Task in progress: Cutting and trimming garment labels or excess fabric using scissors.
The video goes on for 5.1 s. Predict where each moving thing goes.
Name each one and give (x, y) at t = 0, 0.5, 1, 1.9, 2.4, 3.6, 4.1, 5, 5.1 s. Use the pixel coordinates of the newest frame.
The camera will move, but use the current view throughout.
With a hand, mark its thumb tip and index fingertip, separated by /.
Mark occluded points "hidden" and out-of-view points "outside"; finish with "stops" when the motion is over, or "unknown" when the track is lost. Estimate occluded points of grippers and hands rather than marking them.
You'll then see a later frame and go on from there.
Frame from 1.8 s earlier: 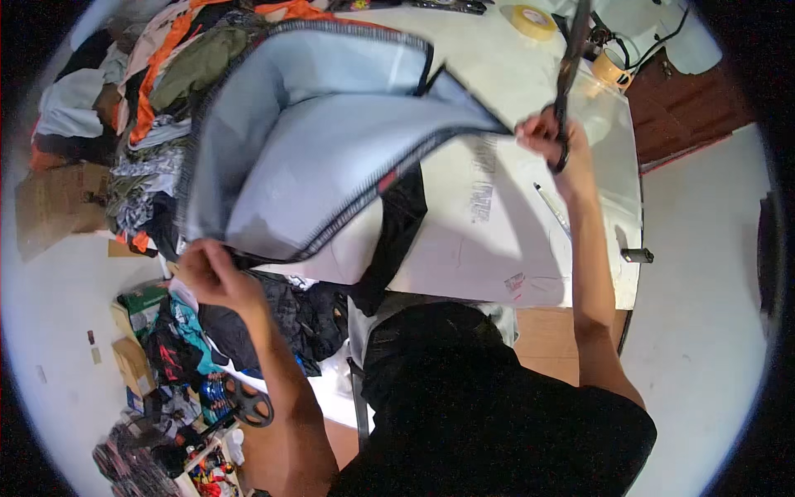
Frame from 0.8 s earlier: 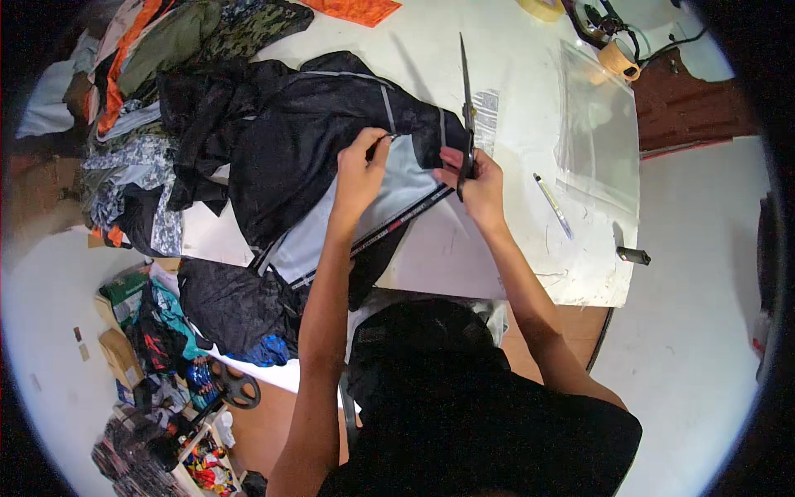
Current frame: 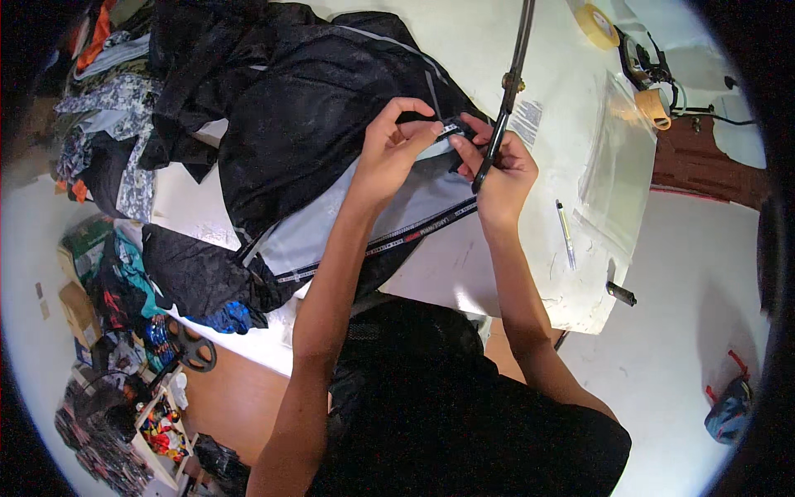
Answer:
black garment with light blue lining: (329, 143) (320, 150) (317, 151) (324, 152) (322, 153) (327, 158) (332, 158) (329, 165) (326, 167)
large black tailor scissors: (512, 84) (543, 103) (544, 101) (537, 102) (536, 90) (534, 87) (523, 98) (514, 203) (516, 203)
left hand: (436, 127)/(432, 112) (435, 130)/(433, 114) (435, 134)/(428, 121) (431, 138)/(428, 119) (445, 144)/(452, 129) (462, 152)/(458, 132) (450, 144)/(447, 131) (454, 125)/(449, 116) (452, 123)/(448, 113)
right hand: (459, 141)/(473, 141) (462, 141)/(487, 151) (470, 133)/(487, 149) (459, 139)/(481, 151) (468, 138)/(488, 150) (481, 139)/(502, 148) (495, 154)/(501, 169) (497, 263)/(534, 265) (500, 262)/(537, 265)

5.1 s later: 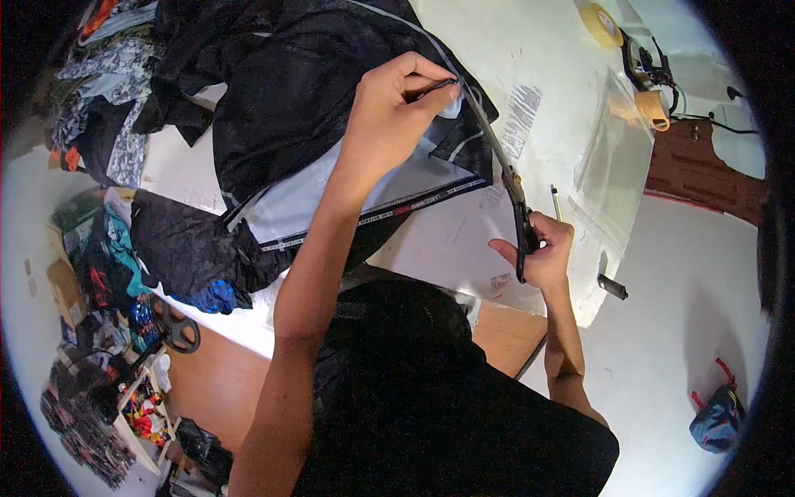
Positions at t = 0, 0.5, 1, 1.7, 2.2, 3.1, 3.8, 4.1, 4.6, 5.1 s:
black garment with light blue lining: (323, 119) (319, 121) (323, 124) (342, 122) (356, 122) (355, 124) (350, 127) (343, 126) stops
large black tailor scissors: (512, 181) (515, 178) (541, 173) (551, 176) (542, 160) (532, 162) (528, 206) (495, 243) stops
left hand: (452, 92)/(449, 84) (452, 91)/(448, 85) (452, 96)/(448, 88) (437, 152)/(435, 126) (358, 105)/(349, 90) (462, 146)/(466, 157) (446, 109)/(464, 99) (453, 106)/(471, 92) (459, 112)/(479, 95) (459, 116)/(483, 91)
right hand: (493, 241)/(532, 246) (500, 234)/(536, 243) (507, 229)/(535, 244) (531, 220)/(519, 242) (528, 213)/(508, 226) (506, 227)/(502, 236) (551, 296)/(512, 281) (529, 318)/(500, 300) (524, 319)/(504, 299) (518, 314)/(507, 296)

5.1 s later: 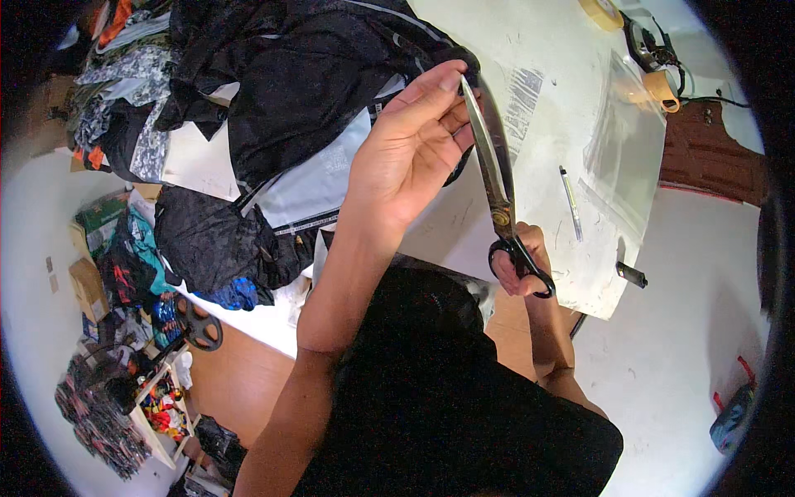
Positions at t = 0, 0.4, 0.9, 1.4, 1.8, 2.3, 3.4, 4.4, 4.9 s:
black garment with light blue lining: (329, 106) (327, 107) (326, 109) (331, 111) (332, 112) (331, 116) (332, 116) (337, 118) (356, 109)
large black tailor scissors: (502, 216) (525, 215) (510, 221) (515, 215) (519, 220) (518, 221) (519, 226) (565, 142) (605, 94)
left hand: (437, 85)/(458, 61) (428, 84)/(444, 59) (438, 80)/(447, 65) (459, 82)/(466, 73) (460, 84)/(471, 66) (458, 84)/(478, 66) (469, 92)/(480, 68) (495, 107)/(499, 97) (491, 131)/(491, 127)
right hand: (523, 290)/(515, 275) (541, 287)/(529, 276) (538, 299)/(520, 280) (539, 291)/(523, 275) (543, 292)/(526, 279) (551, 286)/(534, 280) (540, 291)/(533, 283) (515, 220)/(530, 225) (537, 132)/(557, 147)

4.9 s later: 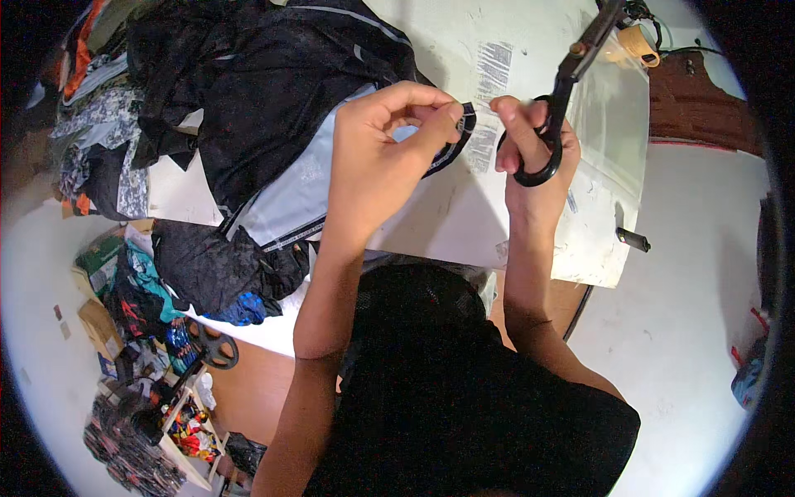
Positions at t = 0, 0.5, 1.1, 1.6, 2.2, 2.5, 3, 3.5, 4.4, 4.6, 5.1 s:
black garment with light blue lining: (311, 118) (316, 113) (327, 114) (328, 114) (325, 110) (327, 104) (325, 99) (326, 106) (328, 113) stops
large black tailor scissors: (576, 56) (565, 50) (580, 93) (521, 93) (522, 77) (534, 59) (556, 53) (563, 57) (552, 71) (556, 75) (559, 80)
left hand: (456, 115)/(457, 111) (458, 104)/(461, 93) (460, 115)/(462, 100) (421, 132)/(439, 122) (439, 116)/(439, 113) (464, 97)/(464, 91) (486, 99)/(479, 106) (484, 108)/(475, 112) (483, 129)/(477, 116) (481, 132)/(477, 116) (476, 133)/(472, 123)
right hand: (507, 109)/(533, 121) (508, 106)/(530, 115) (511, 134)/(534, 131) (470, 155)/(485, 137) (470, 138)/(485, 119) (474, 117)/(492, 104) (490, 114)/(517, 113) (494, 121)/(522, 122) (502, 121)/(521, 125) (503, 121)/(521, 124) (499, 122)/(521, 131)

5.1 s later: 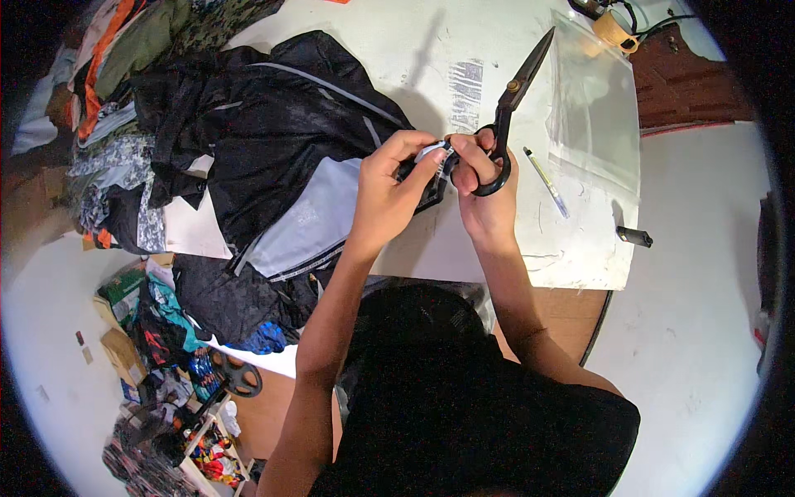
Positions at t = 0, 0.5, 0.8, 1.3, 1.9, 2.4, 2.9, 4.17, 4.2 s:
black garment with light blue lining: (311, 159) (304, 162) (298, 163) (295, 168) (295, 167) (298, 164) (298, 165) (305, 167) (306, 167)
large black tailor scissors: (514, 88) (500, 96) (494, 163) (474, 202) (479, 200) stops
left hand: (443, 155)/(439, 146) (432, 151)/(431, 145) (422, 135)/(422, 131) (418, 132)/(423, 131) (419, 135)/(422, 135) (421, 136)/(424, 137) (423, 137)/(426, 139) stops
right hand: (461, 141)/(486, 146) (478, 155)/(487, 170) (499, 241)/(499, 232) (498, 286)/(494, 263) (494, 274)/(508, 265) (488, 268)/(507, 267) (503, 279)/(510, 267) (489, 271)/(506, 268) (490, 270)/(507, 268)

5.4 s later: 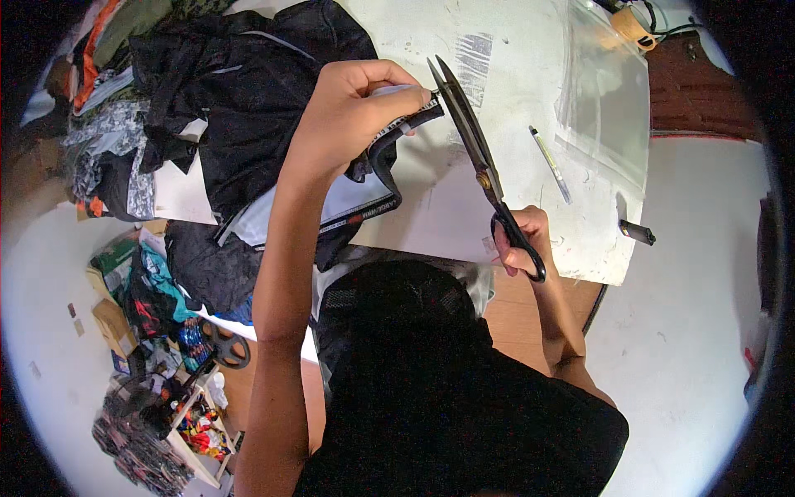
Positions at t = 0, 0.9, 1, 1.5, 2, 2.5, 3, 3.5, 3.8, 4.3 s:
large black tailor scissors: (487, 180) (489, 176) (486, 176) (487, 160) (420, 167) (448, 179) (473, 189) (472, 180) (498, 178) (530, 188)
left hand: (429, 96)/(427, 100) (429, 98)/(427, 103) (430, 98)/(428, 102) (460, 151)/(468, 129) (397, 160)/(421, 127) (423, 171)/(458, 152) (451, 181)/(482, 162) (456, 172)/(474, 152) (480, 178)/(494, 158) (511, 199)/(518, 174)
right hand: (497, 256)/(510, 252) (496, 253)/(510, 249) (502, 262)/(506, 247) (494, 263)/(480, 227) (466, 221)/(465, 187) (463, 185)/(464, 168) (478, 193)/(487, 177) (502, 203)/(491, 187) (492, 279)/(472, 230) (486, 268)/(494, 259)

